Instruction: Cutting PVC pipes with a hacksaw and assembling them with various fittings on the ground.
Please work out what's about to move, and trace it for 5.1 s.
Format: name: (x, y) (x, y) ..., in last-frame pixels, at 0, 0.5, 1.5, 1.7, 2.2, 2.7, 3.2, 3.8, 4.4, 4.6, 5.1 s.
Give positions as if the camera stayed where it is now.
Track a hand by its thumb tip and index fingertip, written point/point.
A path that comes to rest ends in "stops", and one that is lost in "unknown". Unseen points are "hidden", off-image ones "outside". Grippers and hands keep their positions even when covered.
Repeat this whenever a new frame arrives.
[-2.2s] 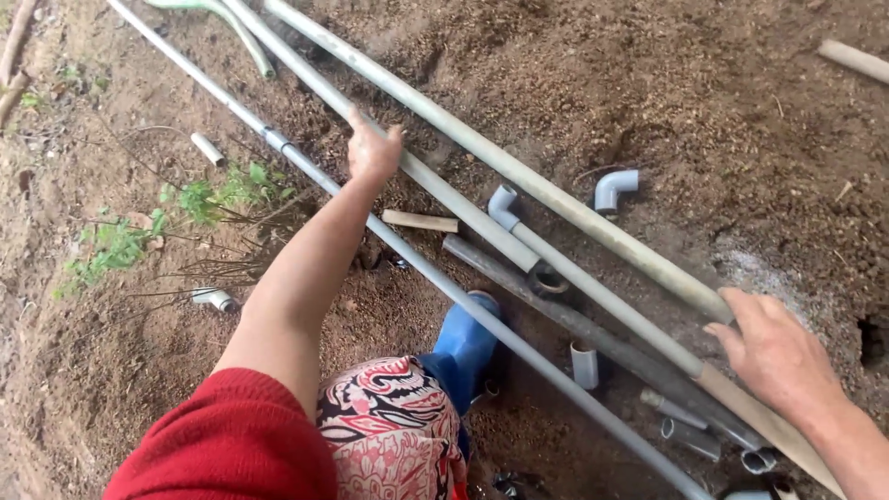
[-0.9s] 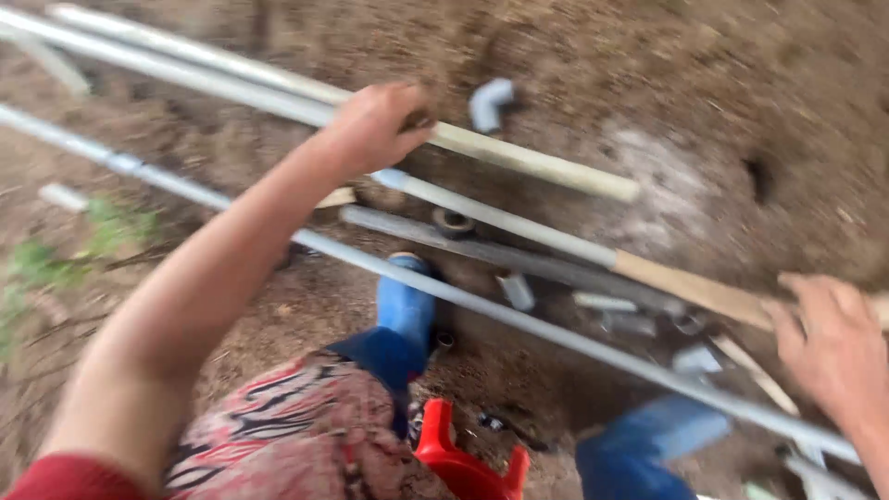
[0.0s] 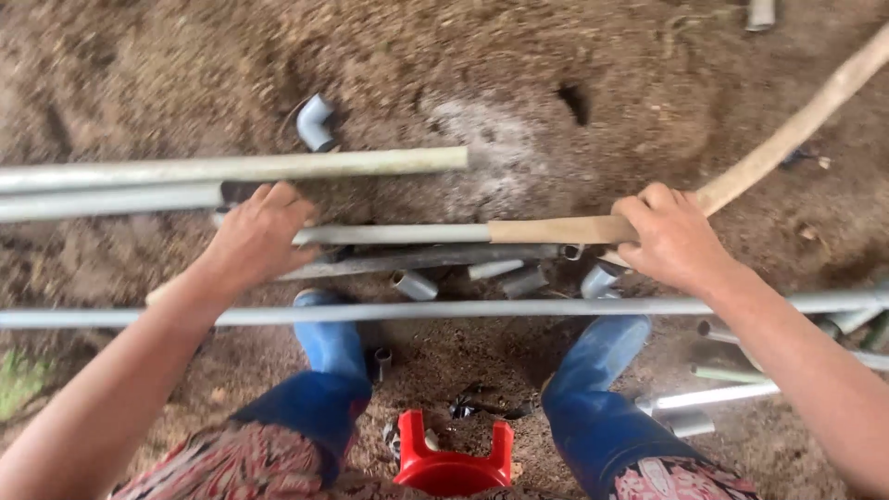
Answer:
grey pipe with tan flat hose attached: (479, 232) (415, 264) (721, 203) (729, 208) (675, 236) (689, 223) (696, 224) (698, 219) (695, 220) (696, 219) (700, 213)
grey PVC elbow fitting: (222, 219) (143, 293) (364, 166) (415, 219) (523, 331) (521, 330) (523, 331) (522, 327) (521, 326) (521, 325) (520, 318)
short grey PVC coupling: (414, 286) (414, 286) (414, 286) (414, 286) (414, 286) (386, 345) (385, 358) (413, 285) (399, 292) (394, 331) (433, 409)
left hand: (319, 253)/(311, 215) (423, 291)/(426, 249) (525, 216)/(558, 167) (535, 236)/(578, 196) (414, 287)/(415, 268) (356, 339)/(390, 334) (354, 348)/(383, 343) (401, 309)/(399, 279) (404, 314)/(402, 291) (405, 320)/(406, 297) (412, 316)/(415, 290)
right hand: (625, 246)/(618, 216) (585, 260)/(575, 215) unknown

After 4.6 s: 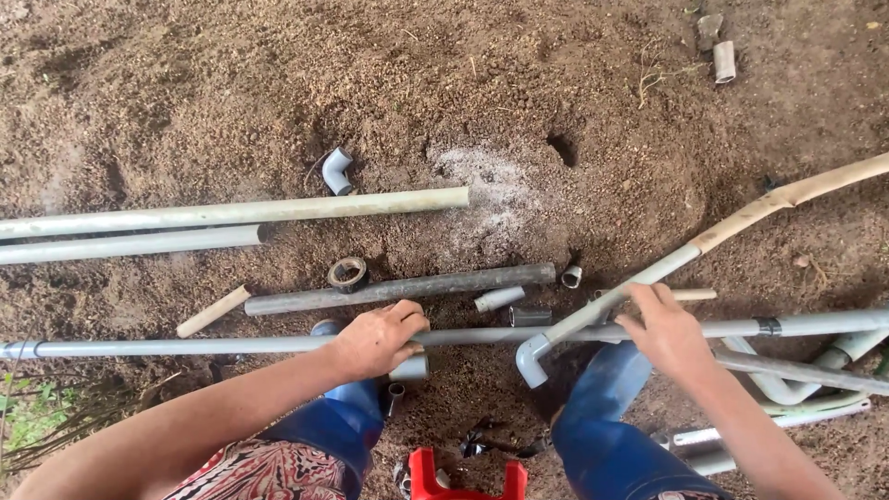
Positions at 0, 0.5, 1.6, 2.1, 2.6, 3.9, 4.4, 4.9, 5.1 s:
grey pipe with tan flat hose attached: (689, 251) (691, 245) (672, 229) (672, 229) (675, 226) (700, 250) (722, 229) (674, 192) (671, 213)
grey PVC elbow fitting: (531, 357) (530, 349) (490, 327) (490, 327) (494, 321) (434, 251) (404, 298) (393, 324) (393, 324)
long pale greenish PVC pipe: (233, 212) (233, 212) (233, 212) (233, 212) (233, 212) (233, 212) (233, 212) (245, 222) (247, 233)
short grey PVC coupling: (408, 367) (446, 451) stops
left hand: (420, 351)/(421, 330) (427, 347)/(429, 322) (425, 353)/(431, 318) (429, 347)/(429, 319) (511, 314)/(493, 295) (458, 240)/(448, 237) (423, 304)/(401, 288) (409, 222)/(410, 196) (412, 245)/(414, 214)
right hand: (617, 326)/(619, 294) (619, 300)/(610, 277) (669, 315)/(669, 297) (678, 303)/(673, 289) (554, 297)/(543, 261) (517, 256)/(510, 257) (534, 237)/(541, 225) (506, 231)/(486, 210) (500, 239)/(476, 211)

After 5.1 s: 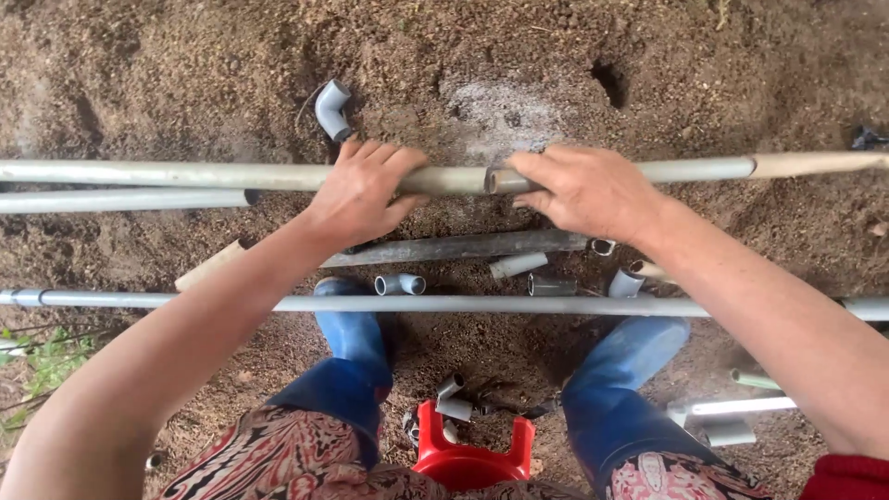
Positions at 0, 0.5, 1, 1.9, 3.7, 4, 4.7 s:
grey pipe with tan flat hose attached: (739, 168) (744, 214) (740, 196) (697, 182) hidden hidden (688, 139)
long pale greenish PVC pipe: (247, 175) (246, 184) (247, 193) (285, 180) (236, 161) (271, 153) (283, 139)
left hand: (421, 200)/(423, 164) (424, 219)/(429, 185) (425, 219)/(436, 179) (417, 201)/(431, 158) (433, 182)/(430, 147) (430, 182)/(424, 146) (384, 170)/(402, 140)
right hand: (523, 197)/(497, 163) (511, 222)/(493, 193) (486, 217)/(480, 182) outside unknown

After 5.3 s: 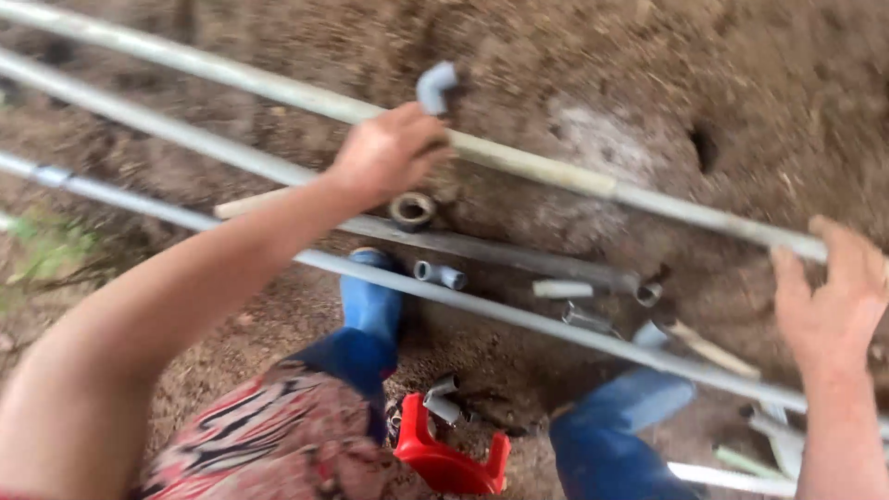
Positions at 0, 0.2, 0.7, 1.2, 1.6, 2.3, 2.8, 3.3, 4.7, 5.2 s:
grey pipe with tan flat hose attached: (806, 247) (833, 248) stops
L-shaped grey pipe assembly: outside outside outside outside outside outside outside outside (883, 300) (861, 306)
left hand: (445, 151)/(442, 141) (425, 191)/(404, 176) (427, 251)/(424, 232) (418, 273)/(426, 255) (430, 285)/(443, 268) (426, 290)/(441, 275) (416, 287)/(430, 270) (431, 301)/(442, 281) (535, 321)/(549, 294) (517, 319)/(526, 300)
right hand: (783, 247)/(815, 226) (813, 276)/(844, 249) (836, 356)/(850, 342) (675, 342)/(676, 338) outside (874, 453)/(865, 486) outside (845, 462)/(834, 466) (708, 315)/(735, 317) (716, 318)/(744, 321)

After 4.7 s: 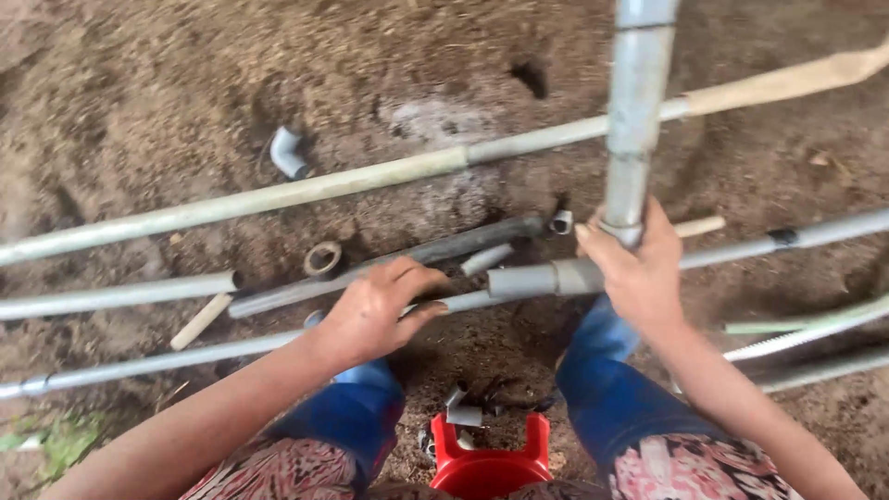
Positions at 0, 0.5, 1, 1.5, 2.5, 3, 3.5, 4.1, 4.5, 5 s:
L-shaped grey pipe assembly: (629, 153) (648, 160) outside (888, 325) (874, 320) stops
metal hacksaw blade: (806, 333) (806, 333) (806, 333) (806, 333) (785, 370) (804, 377) outside (600, 277) (508, 254) (508, 254)
left hand: (448, 308)/(447, 279) (439, 314)/(439, 293) (428, 331)/(431, 309) (395, 338)/(403, 308) (372, 315)/(370, 293) (370, 315)/(370, 292) (409, 314)/(403, 292) (389, 307)/(375, 289) (402, 311)/(393, 288) (354, 224)/(362, 225)
right hand: (578, 227)/(602, 216) (592, 224)/(618, 214) outside (859, 337)/(837, 341) (731, 364)/(752, 362) (733, 362)/(729, 358) (823, 395)/(833, 368) (611, 303)/(602, 292) (569, 327)/(546, 277) (409, 475)/(451, 424)

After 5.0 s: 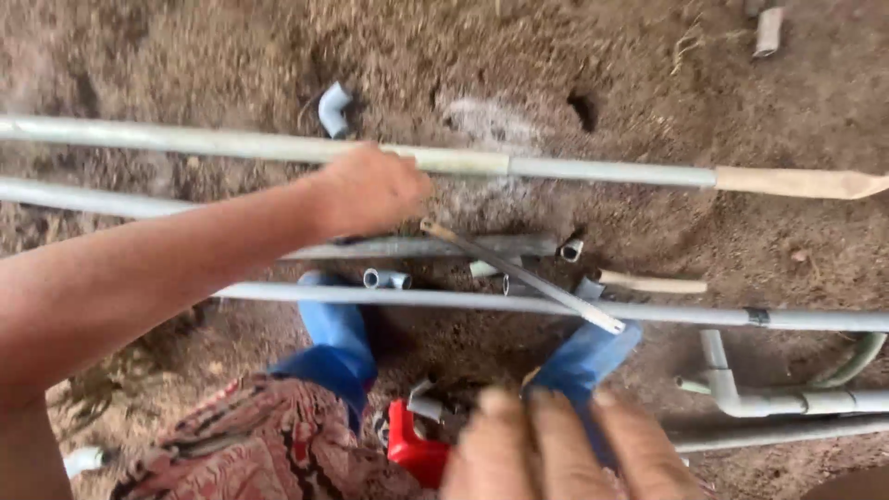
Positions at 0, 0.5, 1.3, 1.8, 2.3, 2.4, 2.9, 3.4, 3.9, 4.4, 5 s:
grey pipe with tan flat hose attached: (703, 178) (703, 178) (703, 178) (703, 178) (703, 178) (703, 178) (703, 178) (707, 172) (722, 175) (719, 177) (706, 167)
long pale greenish PVC pipe: (256, 146) (256, 146) (256, 146) (256, 146) (256, 146) (256, 146) (289, 140) (293, 148) (296, 149) (286, 153) (291, 147)
blue-grey PVC elbow fitting: (333, 110) (333, 110) (333, 110) (342, 100) (388, 89) (443, 141) (523, 208) (503, 221) stops
left hand: (382, 197)/(388, 201) (325, 87)/(311, 58) (517, 160)/(522, 199) (346, 105)/(327, 80) (402, 109)/(390, 64) (467, 173)/(455, 135) (466, 182)/(468, 147) (441, 175)/(452, 149) (446, 173)/(469, 156) (442, 178)/(466, 160) (437, 167)/(460, 150)
right hand: (449, 438)/(497, 402) (524, 346)/(551, 328) (530, 348)/(548, 330) (517, 318)/(522, 295) (497, 246)/(512, 191) (491, 234)/(522, 166) (522, 240)/(529, 203) (594, 191)/(598, 154) (596, 185)/(582, 165) (594, 185)/(579, 164) (586, 172)/(573, 156)

